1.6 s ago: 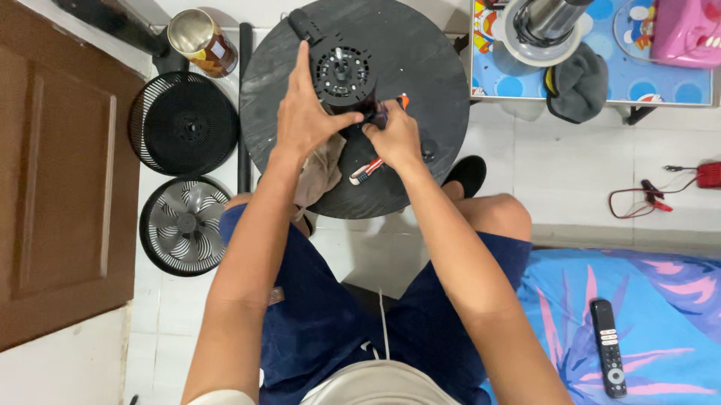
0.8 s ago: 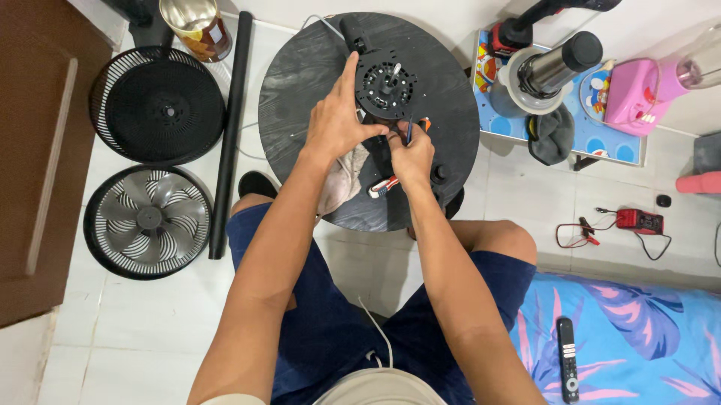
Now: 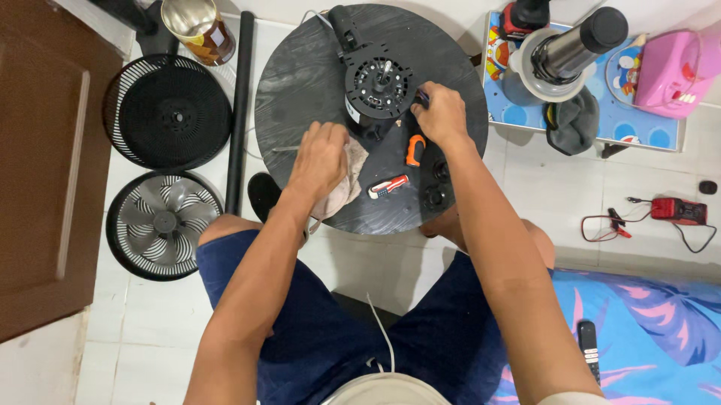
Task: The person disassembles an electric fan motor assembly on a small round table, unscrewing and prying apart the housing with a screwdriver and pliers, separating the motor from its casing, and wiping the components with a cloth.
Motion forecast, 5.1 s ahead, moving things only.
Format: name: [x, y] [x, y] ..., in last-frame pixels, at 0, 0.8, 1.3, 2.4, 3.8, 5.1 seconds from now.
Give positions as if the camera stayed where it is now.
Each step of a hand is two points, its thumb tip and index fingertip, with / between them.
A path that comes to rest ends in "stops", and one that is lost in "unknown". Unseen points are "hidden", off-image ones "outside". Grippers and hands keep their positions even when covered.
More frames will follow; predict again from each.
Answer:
long thin metal rod: [288, 149] [335, 168] [370, 183] [389, 163] [386, 153] [390, 150]
beige cloth: [345, 178] [345, 178] [345, 178] [310, 116] [297, 112] [297, 112]
left hand: [338, 150]/[343, 140] [320, 138]/[323, 129] [359, 159]/[362, 157] [324, 139]/[313, 108] [366, 141]/[345, 74] [369, 140]/[343, 70]
right hand: [414, 108]/[419, 91] [398, 172]/[390, 163] [404, 214]/[396, 207] [402, 186]/[399, 184] [396, 171]/[392, 174] [393, 158]/[399, 159]

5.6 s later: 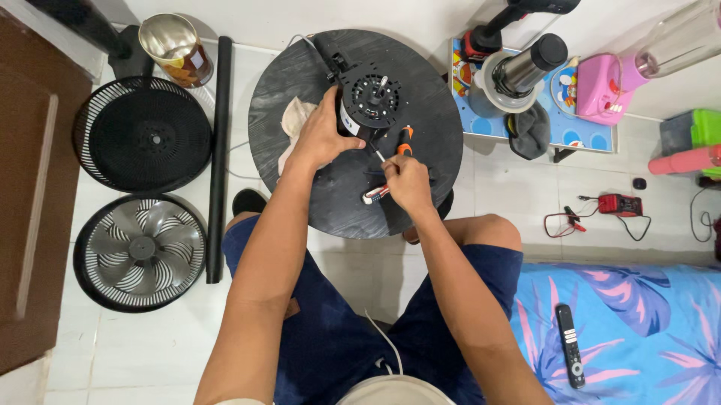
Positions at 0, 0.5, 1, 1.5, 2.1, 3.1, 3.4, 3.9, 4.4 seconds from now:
long thin metal rod: [382, 158] [382, 158] [381, 156] [412, 162] [452, 170] [447, 95] [428, 91] [420, 93] [420, 93]
left hand: [362, 150]/[337, 83] [362, 150]/[336, 83] [362, 150]/[336, 84] [361, 149]/[335, 85] [350, 150]/[323, 98] [355, 154]/[318, 92] [372, 149]/[326, 78] [382, 143]/[330, 72] [376, 137]/[333, 76]
right hand: [386, 164]/[387, 166] [383, 165]/[387, 163] [388, 161]/[383, 161] [372, 147]/[373, 154] [390, 157]/[392, 151] [408, 124]/[407, 123] [405, 123]/[409, 122] [416, 91]/[422, 62] [354, 128]/[387, 45]

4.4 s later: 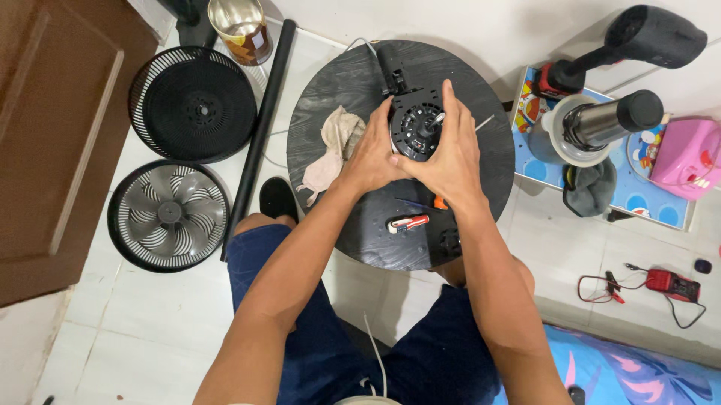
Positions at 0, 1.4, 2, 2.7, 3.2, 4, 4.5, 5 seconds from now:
fan motor assembly with black vented plate and neck: [420, 128] [412, 130] [410, 127] [398, 116] [401, 114] [402, 105] stops
black plastic motor casing: [399, 150] [390, 154] [397, 160] [387, 150] [396, 146] [388, 137] stops
long thin metal rod: [480, 126] [480, 126] [480, 126] [480, 126] [467, 144] [460, 143] stops
small blue screwdriver: [416, 204] [416, 204] [416, 204] [416, 204] [416, 204] [424, 172] [430, 146] [425, 134]
left hand: [416, 169]/[386, 96] [408, 171]/[382, 91] [393, 169]/[391, 86] [384, 157]/[377, 74] [406, 158]/[384, 69] [394, 156]/[376, 56] [397, 152]/[363, 63] [403, 151]/[364, 74]
right hand: [395, 160]/[452, 81] [393, 163]/[441, 88] [445, 167]/[460, 99] [433, 164]/[446, 118] [481, 138]/[478, 126] [412, 208]/[413, 198] [440, 157]/[439, 148] [429, 136]/[427, 133]

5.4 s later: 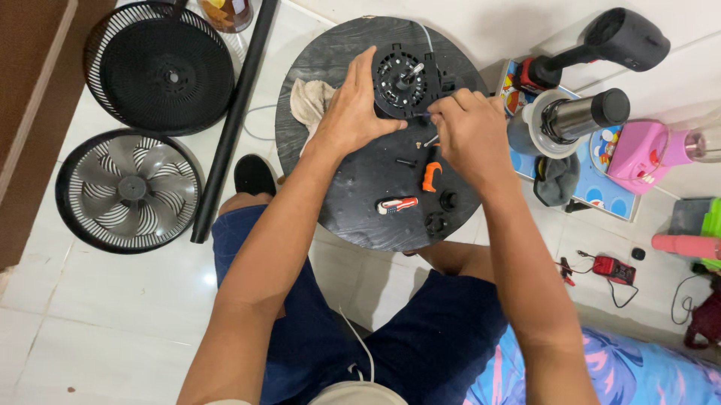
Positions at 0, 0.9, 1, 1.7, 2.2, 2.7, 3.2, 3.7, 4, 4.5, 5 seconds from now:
fan motor assembly with black vented plate and neck: [401, 82] [407, 82] [407, 84] [408, 86] stops
small blue screwdriver: [422, 115] [406, 124] [406, 124] [406, 127] [407, 135] [435, 116] [428, 113] [432, 117] [481, 114] [474, 87] [455, 96]
left hand: [403, 128]/[371, 41] [400, 129]/[398, 42] [400, 129]/[398, 44] [399, 128]/[409, 63] [403, 132]/[412, 66] [404, 134]/[411, 65] [403, 134]/[409, 67] [407, 132]/[412, 66] [404, 131]/[410, 67] [411, 132]/[385, 44] [411, 129]/[381, 49]
right hand: [436, 121]/[435, 116] [403, 131]/[405, 128] [404, 130]/[406, 127] [407, 132]/[409, 129] [408, 141]/[409, 136] [443, 118]/[442, 113] [436, 114]/[437, 111] [442, 120]/[439, 115] [467, 113]/[473, 103] [462, 86]/[461, 73] [462, 98]/[460, 95]

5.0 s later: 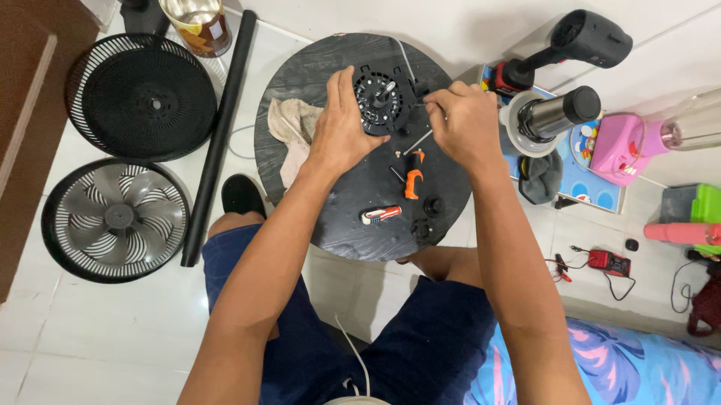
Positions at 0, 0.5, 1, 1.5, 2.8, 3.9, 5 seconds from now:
fan motor assembly with black vented plate and neck: [380, 101] [379, 99] [380, 99] [378, 102] [379, 86] [470, 176] [350, 207]
black plastic motor casing: hidden hidden hidden hidden [361, 116] [388, 129] [388, 129]
small blue screwdriver: [425, 105] [439, 108] [426, 106] [410, 105] [406, 74] hidden [416, 221]
left hand: [386, 140]/[348, 65] [388, 143]/[350, 65] [389, 140]/[352, 65] [386, 145]/[347, 53] [382, 145]/[343, 73] [307, 224]/[325, 172] [361, 202]/[353, 175]
right hand: [431, 106]/[429, 104] [429, 108]/[428, 106] [429, 94]/[432, 99] [385, 124]/[414, 73] [397, 83]/[398, 67] [488, 196]/[462, 167] [396, 229]/[398, 217]

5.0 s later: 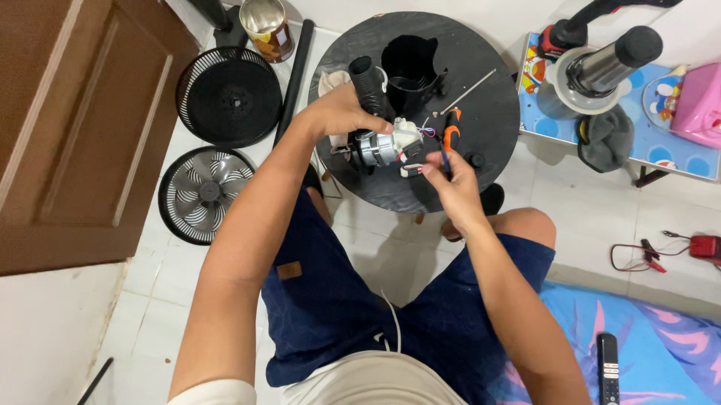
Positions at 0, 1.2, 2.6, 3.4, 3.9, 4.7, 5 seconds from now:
fan motor assembly with black vented plate and neck: [380, 142] [393, 134] [380, 149] [381, 149] [377, 149] [372, 142] [372, 145]
small blue screwdriver: [445, 160] [430, 95] [421, 115] [424, 113] [421, 135] [420, 137] [439, 138]
left hand: [387, 133]/[382, 114] [388, 165]/[368, 95] [359, 167]/[371, 117] [358, 165]/[372, 118] [356, 162]/[370, 115] [354, 142]/[380, 113] [354, 143]/[379, 112]
right hand: [425, 167]/[428, 158] [406, 103]/[420, 87] [397, 127]/[403, 110] [400, 123]/[404, 110] [410, 144]/[409, 130] [405, 144]/[407, 131] [429, 149]/[432, 143]

